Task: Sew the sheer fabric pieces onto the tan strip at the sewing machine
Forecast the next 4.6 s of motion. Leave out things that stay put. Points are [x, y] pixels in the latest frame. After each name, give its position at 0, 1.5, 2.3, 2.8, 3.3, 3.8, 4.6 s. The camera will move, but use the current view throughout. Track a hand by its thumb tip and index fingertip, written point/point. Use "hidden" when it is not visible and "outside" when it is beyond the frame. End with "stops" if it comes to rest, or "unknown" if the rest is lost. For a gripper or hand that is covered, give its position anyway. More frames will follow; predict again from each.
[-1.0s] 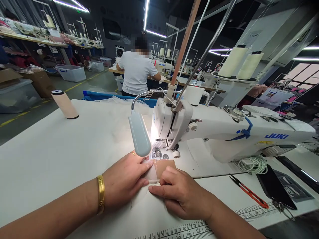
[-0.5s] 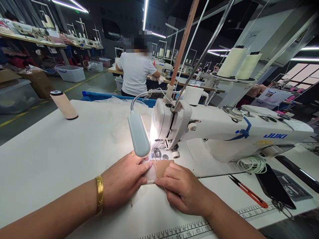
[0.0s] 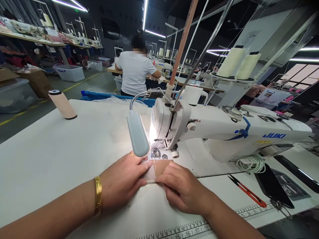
tan strip with sheer fabric: [154, 171] [148, 172] stops
left hand: [145, 177]/[153, 170] [145, 130]/[142, 137] [148, 161]/[144, 161] [149, 161]/[143, 163] unknown
right hand: [167, 186]/[155, 185] [166, 188]/[152, 187] [166, 187]/[152, 185] [166, 187]/[152, 186] [165, 187]/[150, 182] [163, 183]/[148, 178] [162, 182]/[147, 176]

